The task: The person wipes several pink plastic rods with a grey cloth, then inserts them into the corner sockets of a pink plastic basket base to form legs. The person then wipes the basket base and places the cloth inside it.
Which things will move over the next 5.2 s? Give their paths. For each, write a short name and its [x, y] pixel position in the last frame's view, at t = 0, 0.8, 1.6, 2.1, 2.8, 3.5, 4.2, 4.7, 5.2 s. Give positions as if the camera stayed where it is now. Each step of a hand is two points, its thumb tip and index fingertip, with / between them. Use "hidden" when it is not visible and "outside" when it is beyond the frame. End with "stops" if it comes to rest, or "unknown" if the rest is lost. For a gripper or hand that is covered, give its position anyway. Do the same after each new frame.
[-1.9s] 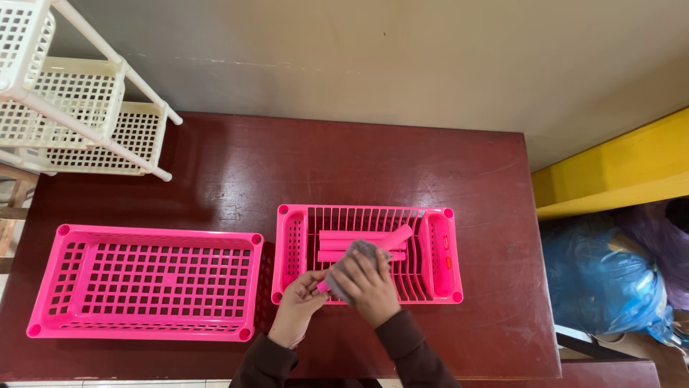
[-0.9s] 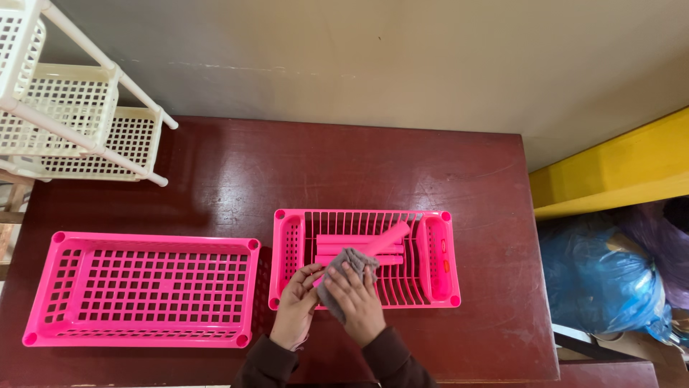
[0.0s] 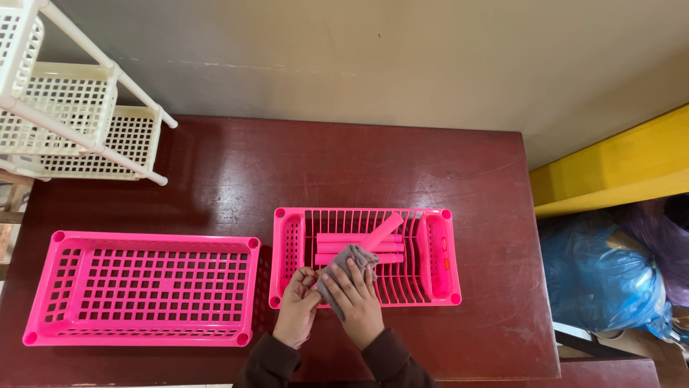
grey cloth: [346, 274] [390, 248] [393, 246] [391, 253] [378, 262] [297, 275] [326, 273] [402, 267] [420, 266]
pink plastic rod: [358, 250] [362, 265] [359, 264] [357, 269] [319, 272] [192, 278] [195, 271] [189, 285] [189, 285]
pink plastic rod: [385, 259] [385, 259] [385, 259] [385, 259] [385, 259] [385, 259] [385, 259] [385, 259] [364, 262]
left hand: [323, 287]/[315, 272] [332, 302]/[318, 284] [324, 294]/[321, 279] [322, 297]/[319, 281] [267, 278]/[281, 273] [127, 276]/[138, 281] [147, 269]/[141, 260] [312, 269]/[313, 256] [321, 272]/[328, 255]
right hand: [342, 296]/[328, 272] [377, 262]/[372, 243] [375, 264]/[370, 243] [382, 265]/[373, 247] [372, 271]/[366, 254] [292, 282]/[287, 265] [321, 278]/[325, 258] [399, 268]/[406, 257] [415, 270]/[422, 259]

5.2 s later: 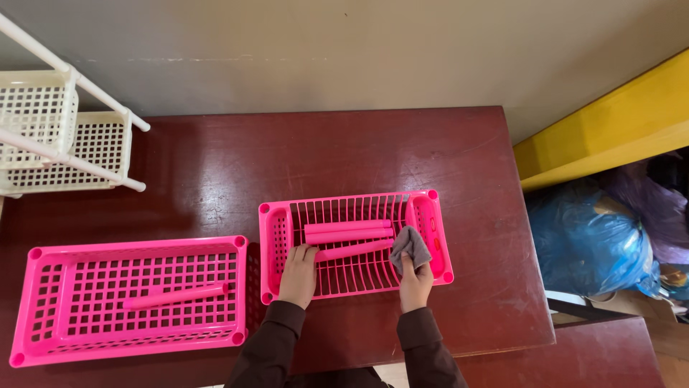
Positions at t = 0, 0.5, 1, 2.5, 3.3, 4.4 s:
grey cloth: [410, 249] [341, 265] [335, 265] [375, 249] [366, 252] [375, 251]
left hand: [311, 265]/[317, 247] [324, 273]/[321, 260] [319, 274]/[322, 256] [321, 270]/[323, 255] [322, 274]/[317, 259] [317, 277]/[318, 263]
right hand: [405, 253]/[411, 241] [347, 285]/[335, 257] [339, 289]/[329, 257] [377, 264]/[372, 235] [364, 272]/[361, 243] [374, 271]/[369, 245]

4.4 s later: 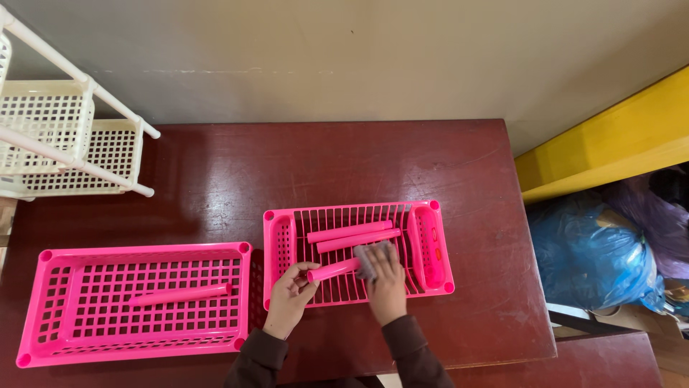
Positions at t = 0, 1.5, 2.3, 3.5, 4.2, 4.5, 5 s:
grey cloth: [372, 259] [392, 248] [399, 245] [376, 248] [389, 249] [352, 269] [352, 275]
pink plastic rod: [348, 266] [365, 262] [374, 267] [345, 265] [337, 236] [359, 242] [358, 242]
left hand: [315, 284]/[315, 270] [328, 299]/[328, 290] [339, 304]/[339, 298] [309, 285]/[313, 278] [304, 278]/[302, 260] [333, 294]/[331, 276] [334, 295]/[331, 277]
right hand: [372, 278]/[366, 252] [395, 239]/[385, 232] [423, 238]/[399, 229] [378, 258]/[365, 233] [399, 251]/[392, 240] [348, 265]/[343, 255] [337, 282]/[346, 261]

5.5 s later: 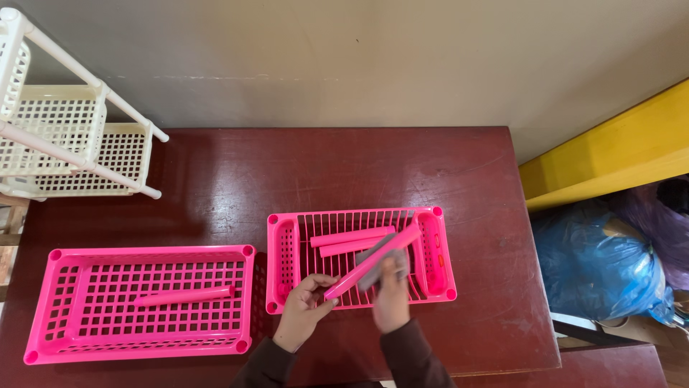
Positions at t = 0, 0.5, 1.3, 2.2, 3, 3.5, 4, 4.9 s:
grey cloth: [381, 265] [387, 261] [411, 250] [306, 286] [214, 293] [245, 277] [353, 257] [404, 260]
pink plastic rod: [372, 262] [375, 264] [366, 273] [240, 284] [179, 292] [189, 283] [183, 269] [183, 269]
left hand: [333, 304]/[334, 283] [336, 303]/[338, 283] [323, 296]/[323, 278] [181, 285]/[187, 284] [130, 297]/[130, 288] [136, 290]/[129, 277] [234, 276]/[233, 256] [327, 266]/[328, 251]
right hand: [387, 260]/[383, 247] [395, 257]/[392, 247] [412, 245]/[412, 235] [303, 292]/[302, 272] [230, 298]/[221, 278] [241, 287]/[257, 261] [362, 254]/[363, 245] [419, 258]/[411, 251]

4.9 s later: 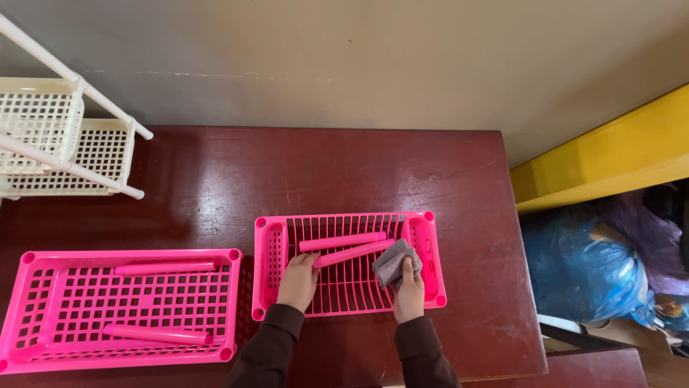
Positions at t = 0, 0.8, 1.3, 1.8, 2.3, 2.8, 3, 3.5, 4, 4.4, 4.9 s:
grey cloth: [395, 262] [373, 252] [353, 266] [366, 265] [400, 253] [387, 251] [388, 253] [387, 250] [356, 270] [393, 257] [400, 253]
pink plastic rod: [354, 252] [364, 254] [363, 247] [373, 256] [369, 264] [369, 262] [370, 261] [370, 261] [374, 254] [375, 264] [373, 266]
left hand: [317, 268]/[318, 253] [331, 293]/[329, 276] [331, 289]/[332, 284] [335, 291]/[332, 275] [330, 295]/[329, 279] [330, 294]/[328, 279] [328, 291]/[329, 275] [322, 284]/[318, 287] [332, 290]/[325, 284] [331, 290]/[324, 285] [327, 287]/[324, 285]
right hand: [411, 261]/[403, 254] [376, 245]/[372, 238] [348, 266]/[350, 253] [363, 264]/[364, 248] [408, 246]/[403, 235] [393, 243]/[395, 234] [392, 245]/[388, 237] [391, 243]/[389, 234] [357, 263]/[358, 253] [396, 249]/[391, 243] [403, 248]/[397, 242]

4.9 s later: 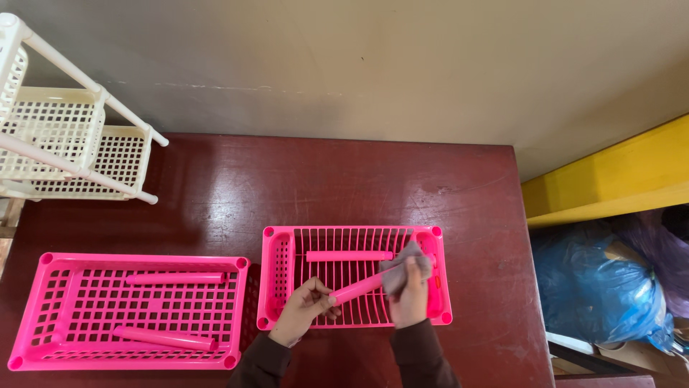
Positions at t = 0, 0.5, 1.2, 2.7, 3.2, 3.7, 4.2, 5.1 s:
grey cloth: [405, 267] [362, 275] [399, 258] [348, 283] [348, 278] [353, 285] [354, 287] [384, 282]
pink plastic rod: [377, 280] [331, 275] [330, 252] [370, 256] [368, 255] [371, 263] [372, 265] [366, 287]
left hand: [330, 298]/[327, 297] [312, 283]/[307, 258] [294, 276]/[298, 263] [328, 298]/[333, 276] [327, 301]/[333, 281] [334, 307]/[335, 275] [332, 311]/[335, 277] [323, 316]/[323, 292]
right hand: [408, 262]/[402, 256] [357, 292]/[365, 269] [404, 259]/[395, 254] [348, 295]/[344, 274] [339, 285]/[342, 267] [344, 290]/[351, 271] [347, 287]/[355, 266] [376, 277]/[374, 269]

